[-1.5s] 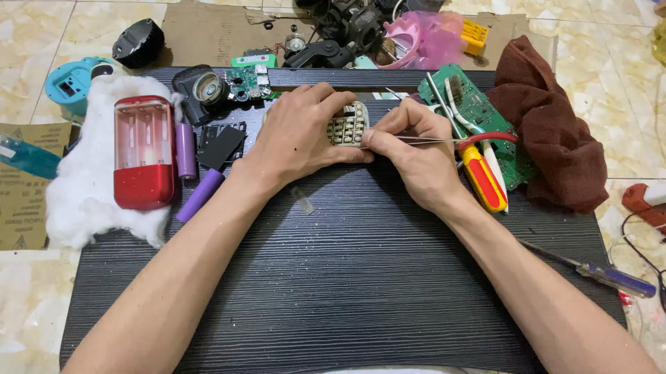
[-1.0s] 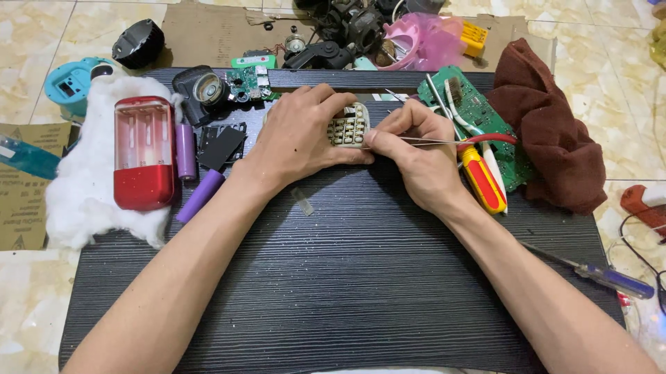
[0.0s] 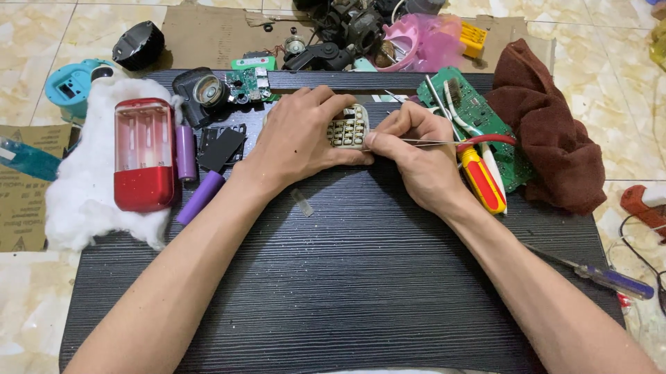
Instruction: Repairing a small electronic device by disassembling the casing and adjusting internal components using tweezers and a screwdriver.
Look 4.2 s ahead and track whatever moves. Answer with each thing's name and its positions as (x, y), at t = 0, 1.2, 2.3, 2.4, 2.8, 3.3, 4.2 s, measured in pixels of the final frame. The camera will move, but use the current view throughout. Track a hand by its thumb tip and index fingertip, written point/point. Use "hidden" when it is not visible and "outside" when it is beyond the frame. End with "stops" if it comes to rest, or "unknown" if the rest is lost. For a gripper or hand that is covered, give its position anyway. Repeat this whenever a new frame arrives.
metal tweezers: (414, 142) (414, 139) (414, 138) (414, 138) (422, 134) stops
right hand: (371, 134)/(389, 140) (375, 129)/(393, 133) (376, 129)/(392, 136) (375, 131)/(391, 137) (385, 117)/(395, 122) (375, 124)/(388, 116) (378, 118)/(388, 122)

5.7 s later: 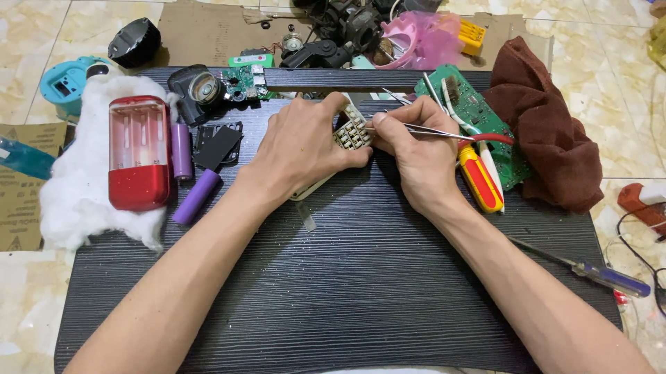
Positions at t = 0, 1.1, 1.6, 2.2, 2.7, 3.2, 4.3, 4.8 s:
left hand: (377, 155)/(343, 107) (374, 157)/(344, 107) (358, 166)/(351, 95) (355, 168)/(362, 110) (365, 169)/(354, 114) (364, 170)/(353, 118) (356, 168)/(347, 102) (371, 158)/(346, 94)

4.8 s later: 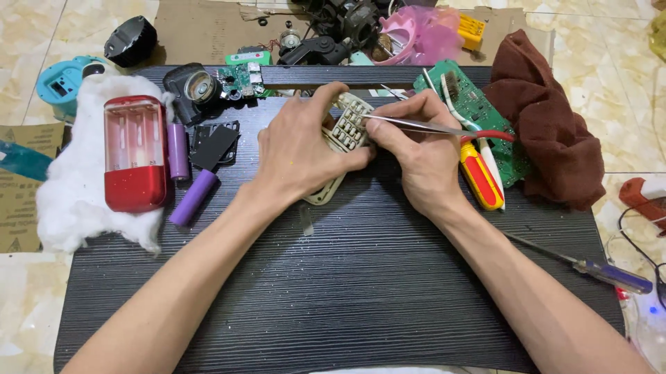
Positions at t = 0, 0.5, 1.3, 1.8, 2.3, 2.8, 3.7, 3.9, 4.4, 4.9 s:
metal tweezers: (416, 125) (417, 127) (411, 125) (410, 127) (410, 127) (406, 129) stops
left hand: (370, 155)/(345, 91) (373, 164)/(349, 106) (349, 170)/(350, 109) (371, 165)/(345, 122) stops
right hand: (373, 122)/(389, 111) (372, 117)/(385, 118) (363, 119)/(379, 122) (364, 119)/(385, 126) (365, 119)/(379, 127) stops

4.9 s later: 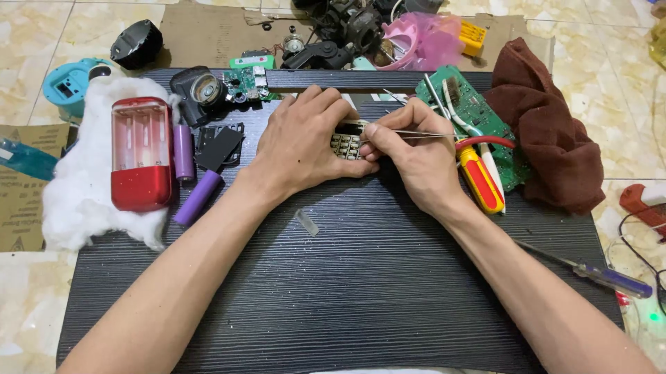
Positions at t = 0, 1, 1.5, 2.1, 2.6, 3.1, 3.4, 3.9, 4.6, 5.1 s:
left hand: (373, 164)/(347, 129) (374, 166)/(348, 127) (374, 164)/(347, 127) (373, 165)/(346, 128) (374, 166)/(345, 130) (372, 164)/(347, 127) (376, 166)/(349, 127) (375, 165)/(347, 128) (376, 166)/(346, 128) (377, 157)/(344, 111)

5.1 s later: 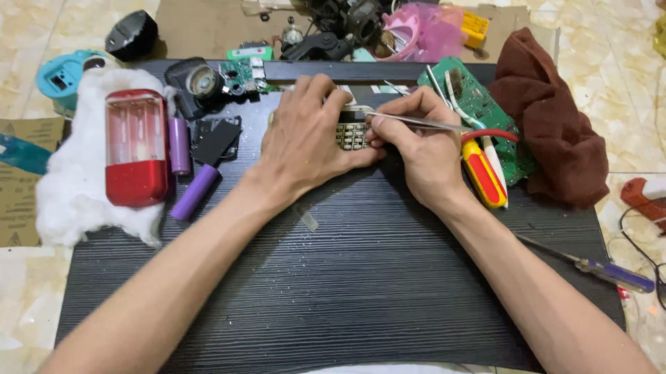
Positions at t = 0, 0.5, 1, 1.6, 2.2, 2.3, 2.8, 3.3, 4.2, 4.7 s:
cream plastic casing with keypad: (348, 131) (348, 130) (352, 128) (352, 129) (352, 126) (351, 126) (339, 132) (334, 108) (338, 118) (342, 117)
metal tweezers: (414, 122) (408, 123) (406, 126) (405, 125) (409, 124) (415, 123) (431, 128) (419, 123) (419, 117) (420, 117)
left hand: (378, 151)/(344, 104) (385, 147)/(335, 108) (373, 143)/(333, 111) (383, 141)/(334, 112) (385, 137)/(334, 110) (385, 141)/(334, 110) (363, 108)/(348, 112) (323, 68)/(325, 80) (348, 90)/(352, 83) (371, 130)/(351, 84)
right hand: (373, 117)/(389, 118) (369, 119)/(378, 121) (367, 120)/(376, 122) (369, 119)/(377, 120) (370, 119)/(381, 120) (378, 114)/(385, 119) (401, 96)/(407, 93) (382, 106)/(389, 111) (376, 118)/(386, 112) (380, 114)/(389, 113)

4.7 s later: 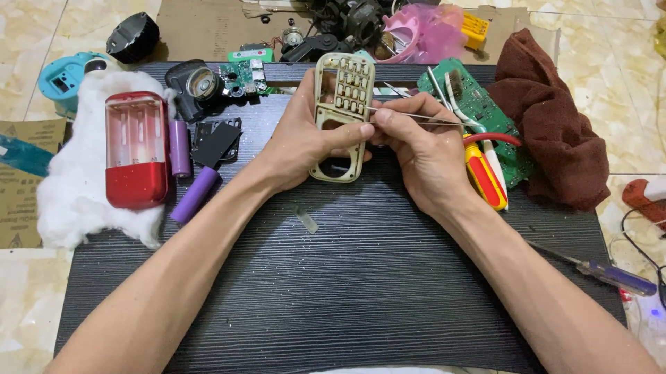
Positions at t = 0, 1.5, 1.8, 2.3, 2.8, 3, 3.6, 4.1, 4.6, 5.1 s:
cream plastic casing with keypad: (341, 117) (338, 116) (338, 116) (338, 118) (333, 117) (339, 129) (339, 134) stops
metal tweezers: (419, 118) (418, 118) (418, 118) (418, 119) (416, 130) (414, 134) stops
left hand: (371, 131)/(350, 85) (375, 124)/(346, 89) (376, 125)/(345, 90) (373, 123)/(340, 97) (351, 89)/(344, 57) (363, 105)/(367, 70) (363, 111)/(371, 85) (365, 112)/(369, 88) (365, 110)/(368, 87) (354, 108)/(355, 86)
right hand: (380, 115)/(389, 114) (381, 113)/(390, 111) (380, 114)/(392, 112) (379, 112)/(389, 112) (366, 130)/(382, 128) (368, 136)/(385, 133) (368, 136)/(386, 137) (366, 141)/(385, 143) (367, 138)/(388, 142) (367, 135)/(382, 135)

